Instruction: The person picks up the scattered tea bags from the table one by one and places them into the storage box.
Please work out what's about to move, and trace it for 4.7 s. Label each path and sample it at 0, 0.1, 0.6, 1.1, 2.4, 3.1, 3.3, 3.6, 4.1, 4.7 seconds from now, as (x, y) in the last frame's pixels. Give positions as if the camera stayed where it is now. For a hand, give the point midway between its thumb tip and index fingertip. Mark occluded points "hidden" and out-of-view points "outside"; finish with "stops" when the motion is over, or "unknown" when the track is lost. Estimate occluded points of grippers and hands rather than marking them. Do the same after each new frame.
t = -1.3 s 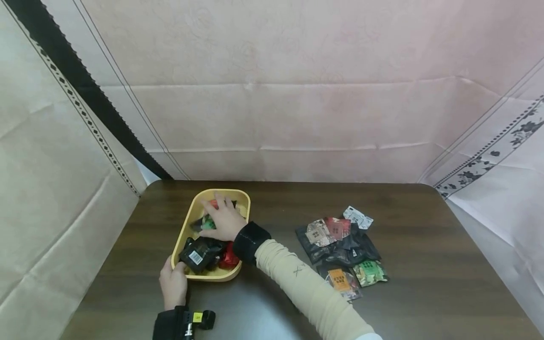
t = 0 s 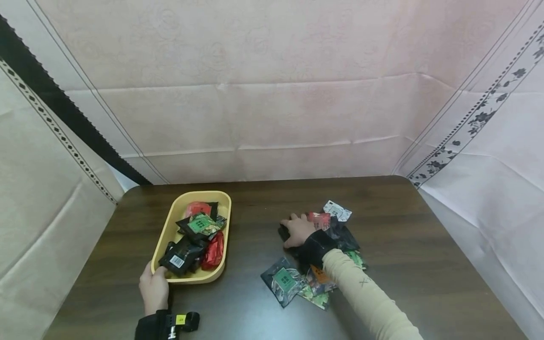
black tea bag with beige label: (287, 230) (287, 230) (286, 228) (271, 207) (216, 212) stops
black tea bag with barcode: (302, 239) (302, 239) (302, 239) (302, 239) (302, 239) (302, 239) (297, 241) (296, 240) (282, 225) (199, 232)
right hand: (281, 234) (282, 232) (284, 234) (249, 219) (254, 223) (291, 242) (290, 242) (293, 238) (278, 223) (197, 232)

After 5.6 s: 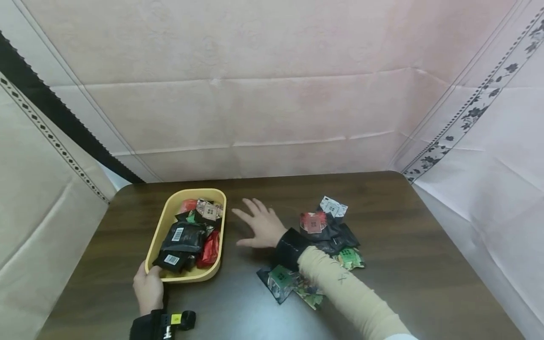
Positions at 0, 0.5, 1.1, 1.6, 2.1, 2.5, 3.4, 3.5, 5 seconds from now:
tea bag with red label: (313, 224) (307, 223) (303, 222) (270, 209) (204, 215) (185, 217) (184, 211) stops
black tea bag with barcode: hidden hidden hidden (323, 228) (323, 228) (323, 228) (323, 228) (323, 228) (264, 217)
right hand: (233, 226) (298, 219) (302, 226) (271, 215) (207, 221) (180, 225) (276, 225) (292, 224) (262, 216)

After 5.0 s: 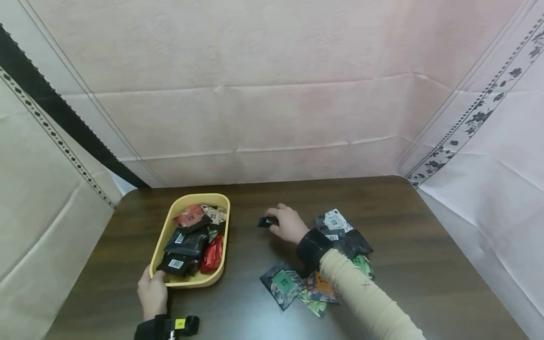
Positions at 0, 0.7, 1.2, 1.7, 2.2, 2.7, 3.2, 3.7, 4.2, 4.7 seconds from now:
black tea bag with barcode: (268, 222) (186, 230) (197, 221) stops
black tea bag with barcode: (328, 247) (328, 247) (328, 247) (328, 247) (326, 251) (319, 249) (286, 227) (200, 241) (190, 245) (194, 244)
right hand: (265, 221) (184, 225) (203, 221) (264, 223) (316, 248) (316, 246) (282, 226) (195, 238) (186, 249) (240, 253)

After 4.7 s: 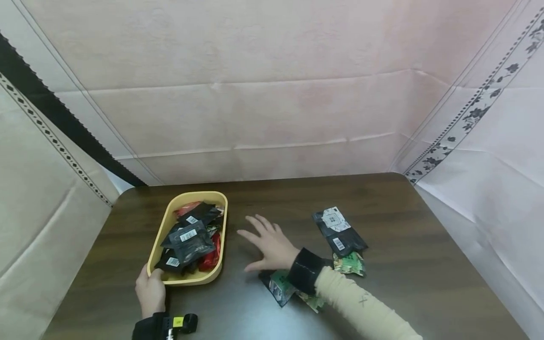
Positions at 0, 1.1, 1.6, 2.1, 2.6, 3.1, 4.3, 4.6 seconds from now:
black tea bag with white label: (332, 221) (328, 219) (317, 215) (275, 215) (219, 217) (192, 210) stops
right hand: (240, 250) (320, 220) (316, 211) (275, 214) (220, 218) (189, 222) (308, 235) (336, 239)

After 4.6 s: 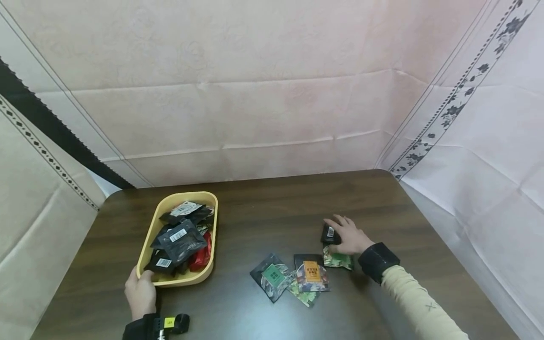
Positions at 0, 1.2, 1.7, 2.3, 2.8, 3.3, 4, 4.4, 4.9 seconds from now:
black tea bag with barcode: (335, 234) (269, 217) (195, 217) (179, 218) (195, 220) stops
tea bag with light green label: (338, 258) (338, 258) (338, 258) (338, 258) (338, 258) (338, 258) (332, 242) (327, 237) (269, 221)
right hand: (324, 234) (273, 217) (205, 223) (171, 230) (222, 232) (292, 238) (330, 246) (327, 240) (264, 223)

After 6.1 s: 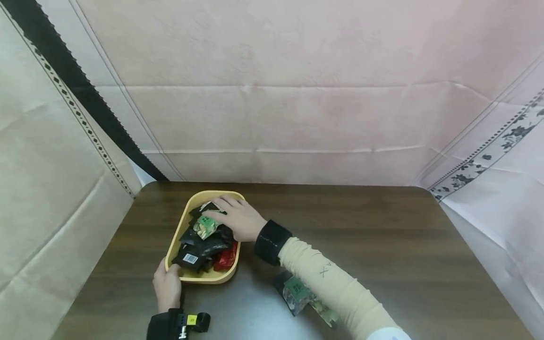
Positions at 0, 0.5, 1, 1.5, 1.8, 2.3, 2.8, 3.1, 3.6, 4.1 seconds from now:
tea bag with orange label: (342, 291) (342, 291) (335, 296) (329, 286) (325, 278) (268, 254) (205, 233) (210, 229) stops
right hand: (215, 223) (271, 245) (323, 298) (320, 287) (322, 280) (263, 248) (196, 228) (200, 228) (256, 249) (282, 282)

